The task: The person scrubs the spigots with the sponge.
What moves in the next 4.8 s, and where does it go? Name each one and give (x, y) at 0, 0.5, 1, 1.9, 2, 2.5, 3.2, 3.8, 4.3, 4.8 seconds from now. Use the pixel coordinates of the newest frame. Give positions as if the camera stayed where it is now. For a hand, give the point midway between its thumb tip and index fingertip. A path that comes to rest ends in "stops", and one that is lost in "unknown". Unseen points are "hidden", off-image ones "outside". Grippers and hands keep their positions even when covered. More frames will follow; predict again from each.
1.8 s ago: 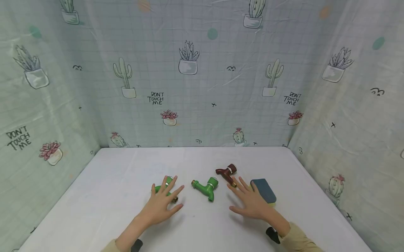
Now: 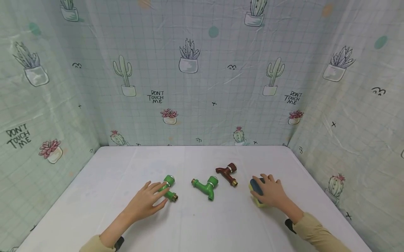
green plastic spigot: (166, 189) (166, 189) (166, 189) (166, 189) (166, 189) (166, 190) (166, 187) (177, 172) (194, 180) (198, 187)
blue and yellow sponge: (259, 190) (258, 190) (257, 190) (251, 189) (248, 189) (243, 191) (239, 190) (232, 182) (215, 180) (214, 177)
left hand: (167, 196) (166, 196) (166, 194) (170, 193) (170, 192) (168, 194) (166, 192) (178, 176) (191, 180) (190, 178)
right hand: (252, 185) (251, 187) (252, 188) (245, 192) (243, 193) (237, 193) (233, 192) (225, 184) (208, 180) (206, 180)

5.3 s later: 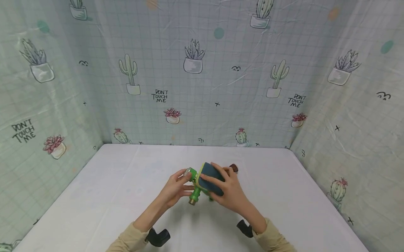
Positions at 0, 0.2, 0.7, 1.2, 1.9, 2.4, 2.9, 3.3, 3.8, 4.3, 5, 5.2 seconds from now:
green plastic spigot: (196, 184) (195, 183) (194, 183) (194, 181) (194, 184) (195, 184) (195, 182) (197, 184) (194, 183) (191, 176) (193, 179) (197, 178)
blue and yellow sponge: (212, 179) (220, 171) (216, 173) (216, 175) (211, 173) (211, 174) (212, 176) (214, 172) (206, 179) (205, 184) (207, 177) (216, 166)
right hand: (205, 184) (211, 176) (210, 181) (211, 182) (206, 174) (206, 174) (209, 182) (208, 180) (200, 185) (198, 190) (201, 181) (210, 172)

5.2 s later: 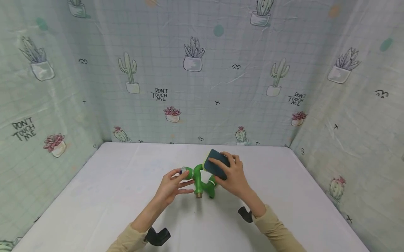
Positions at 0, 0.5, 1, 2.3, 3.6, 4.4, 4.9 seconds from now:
green plastic spigot: (196, 176) (201, 176) (201, 184) (185, 173) (192, 176) (202, 186) (204, 190)
blue and yellow sponge: (216, 165) (217, 164) (213, 172) (219, 174) (219, 172) (220, 173) (224, 171)
left hand: (186, 172) (189, 172) (193, 189) (187, 179) (194, 178) (197, 184) (201, 189)
right hand: (209, 171) (211, 169) (207, 177) (213, 178) (215, 179) (216, 178) (219, 176)

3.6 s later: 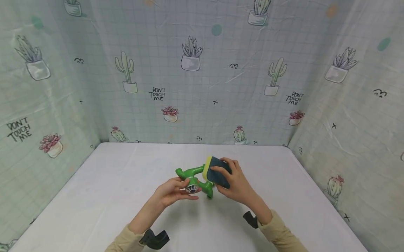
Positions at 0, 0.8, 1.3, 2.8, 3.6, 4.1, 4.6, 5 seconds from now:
green plastic spigot: (190, 176) (200, 186) (202, 190) (203, 192) (198, 186) (199, 186) (199, 187) (198, 183)
blue and yellow sponge: (217, 172) (218, 173) (222, 171) (218, 181) (216, 184) (215, 185) (217, 186) (217, 180)
left hand: (192, 179) (195, 184) (199, 189) (199, 194) (197, 186) (197, 188) (196, 192) (195, 186)
right hand: (213, 179) (214, 178) (216, 176) (212, 180) (210, 190) (210, 190) (210, 190) (210, 184)

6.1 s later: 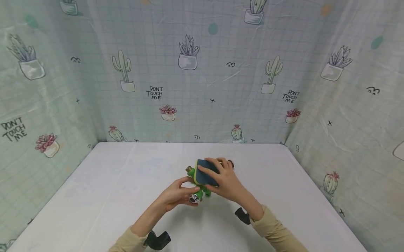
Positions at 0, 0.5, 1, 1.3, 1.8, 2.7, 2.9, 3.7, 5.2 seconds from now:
green plastic spigot: (198, 186) (200, 187) (195, 179) (195, 179) (192, 181) (193, 179) (198, 179) (197, 193) (186, 181)
blue and yellow sponge: (206, 173) (209, 170) (215, 179) (211, 175) (211, 185) (221, 179) (218, 180) (218, 176) (209, 192)
left hand: (197, 186) (200, 188) (193, 181) (194, 180) (189, 179) (185, 173) (187, 175) (195, 194) (183, 176)
right hand: (202, 177) (202, 175) (207, 182) (205, 178) (209, 190) (215, 184) (211, 185) (210, 181) (204, 199)

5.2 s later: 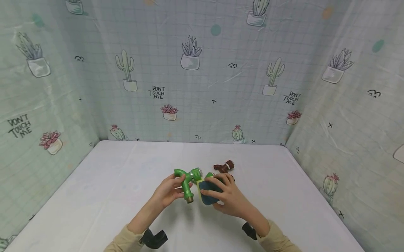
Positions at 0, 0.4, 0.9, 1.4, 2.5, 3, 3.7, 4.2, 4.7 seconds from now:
green plastic spigot: (187, 180) (189, 181) (190, 183) (196, 185) (195, 189) (188, 181) stops
blue and yellow sponge: (210, 191) (209, 183) (209, 191) (215, 184) (215, 181) (213, 190) (210, 192) (209, 188) (209, 183)
left hand: (185, 176) (187, 177) (186, 174) (194, 191) (194, 191) (186, 180) stops
right hand: (205, 198) (203, 192) (204, 200) (207, 191) (209, 187) (208, 198) (206, 201) (206, 196) (206, 192)

